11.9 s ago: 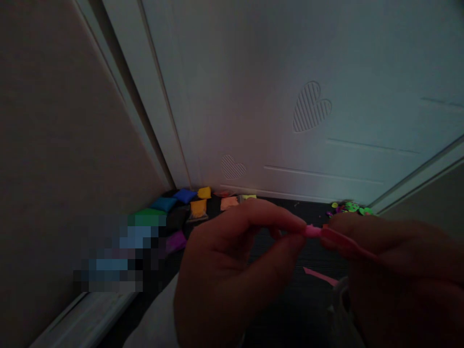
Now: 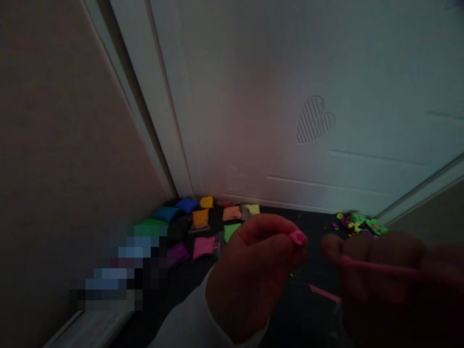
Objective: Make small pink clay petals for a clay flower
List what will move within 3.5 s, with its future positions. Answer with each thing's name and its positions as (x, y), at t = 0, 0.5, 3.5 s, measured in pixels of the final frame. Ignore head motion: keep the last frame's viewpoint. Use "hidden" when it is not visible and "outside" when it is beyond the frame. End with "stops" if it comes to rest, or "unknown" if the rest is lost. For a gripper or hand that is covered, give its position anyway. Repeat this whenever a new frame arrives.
pink plastic sculpting tool: (402, 272) (366, 277) (372, 267)

